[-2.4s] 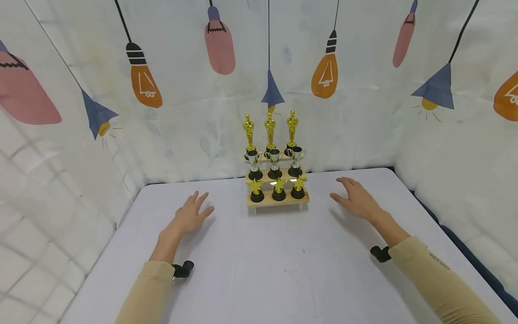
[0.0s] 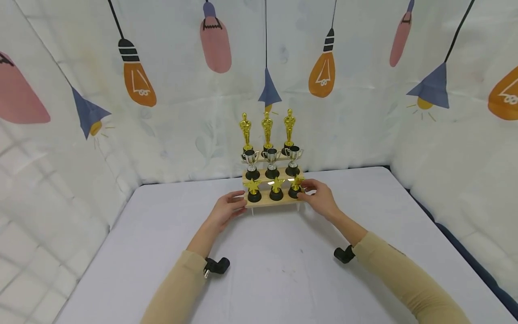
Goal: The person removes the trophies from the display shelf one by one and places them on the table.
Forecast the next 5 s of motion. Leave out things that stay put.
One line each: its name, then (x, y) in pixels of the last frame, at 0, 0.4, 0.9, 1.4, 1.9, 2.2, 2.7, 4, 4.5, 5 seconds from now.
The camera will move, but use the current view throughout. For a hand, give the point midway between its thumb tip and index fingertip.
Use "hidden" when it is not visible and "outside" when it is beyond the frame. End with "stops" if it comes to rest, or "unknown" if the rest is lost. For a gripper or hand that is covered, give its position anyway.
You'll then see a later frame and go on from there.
gold star trophy: (296, 186) (296, 186) (296, 187) (296, 188) (294, 189) (291, 191) (278, 206) (257, 222) stops
right hand: (292, 190) (290, 190) (290, 191) (290, 192) (287, 195) (283, 197) (269, 211) (248, 227) (249, 228) (257, 222)

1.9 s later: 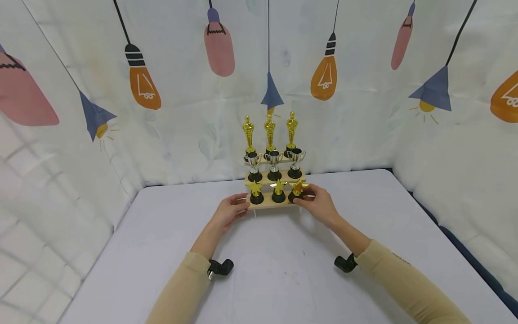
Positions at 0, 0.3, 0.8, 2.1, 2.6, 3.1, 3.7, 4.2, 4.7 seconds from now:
gold star trophy: (296, 191) (293, 192) (280, 207) (259, 224) stops
right hand: (289, 197) (285, 199) (271, 213) (251, 228) (251, 229) (259, 224) (274, 194) (276, 190) (272, 194)

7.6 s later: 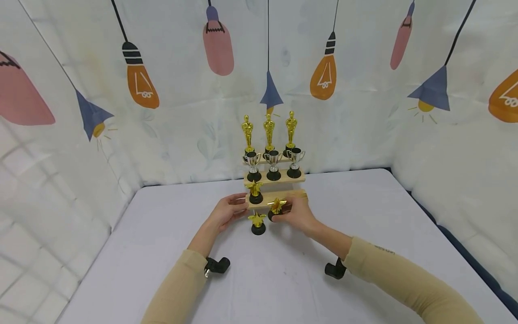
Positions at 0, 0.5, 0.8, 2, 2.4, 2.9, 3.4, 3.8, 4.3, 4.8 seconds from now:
gold star trophy: (276, 210) (277, 216) (279, 217) (278, 220) stops
right hand: (265, 215) (266, 220) (268, 221) (268, 223) (273, 226) (282, 210) (266, 198) (255, 196) (252, 197) (248, 198)

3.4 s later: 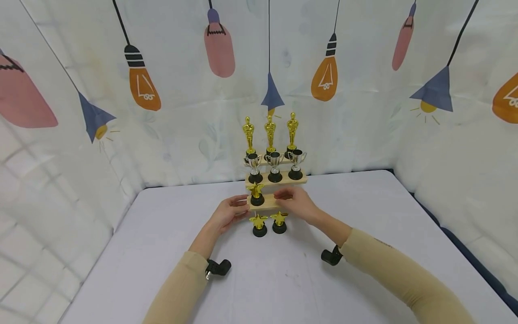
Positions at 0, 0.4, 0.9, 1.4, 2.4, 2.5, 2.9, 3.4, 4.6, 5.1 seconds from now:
gold star trophy: (257, 193) (257, 193) (256, 196) (256, 196) (258, 196) (259, 196) (265, 195) (271, 194) (293, 201) (300, 207)
right hand: (267, 200) (256, 198) (253, 199) (250, 199) (249, 201) (251, 201) (257, 198) (263, 198) (285, 206) (293, 213)

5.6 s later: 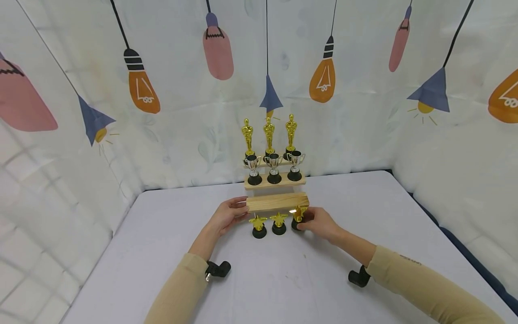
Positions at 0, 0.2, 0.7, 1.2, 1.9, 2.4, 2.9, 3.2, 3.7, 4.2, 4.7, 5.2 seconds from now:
right hand: (291, 224) (291, 226) (291, 225) (292, 224) (302, 217) (303, 195) (297, 177) (294, 172) (290, 169) stops

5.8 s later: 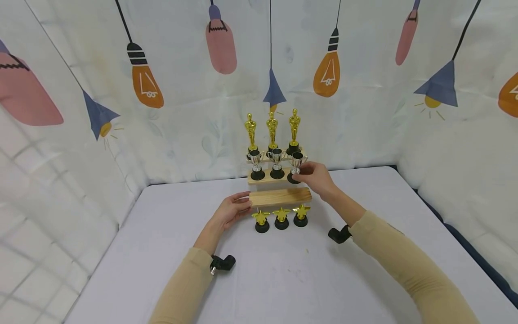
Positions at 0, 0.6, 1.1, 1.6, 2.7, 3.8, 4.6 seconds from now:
silver cup trophy: (295, 168) (292, 177) (287, 186) (283, 194) (268, 219) (262, 235) (262, 232)
right hand: (288, 173) (284, 183) (279, 193) (274, 202) (260, 227) (255, 243) (255, 241)

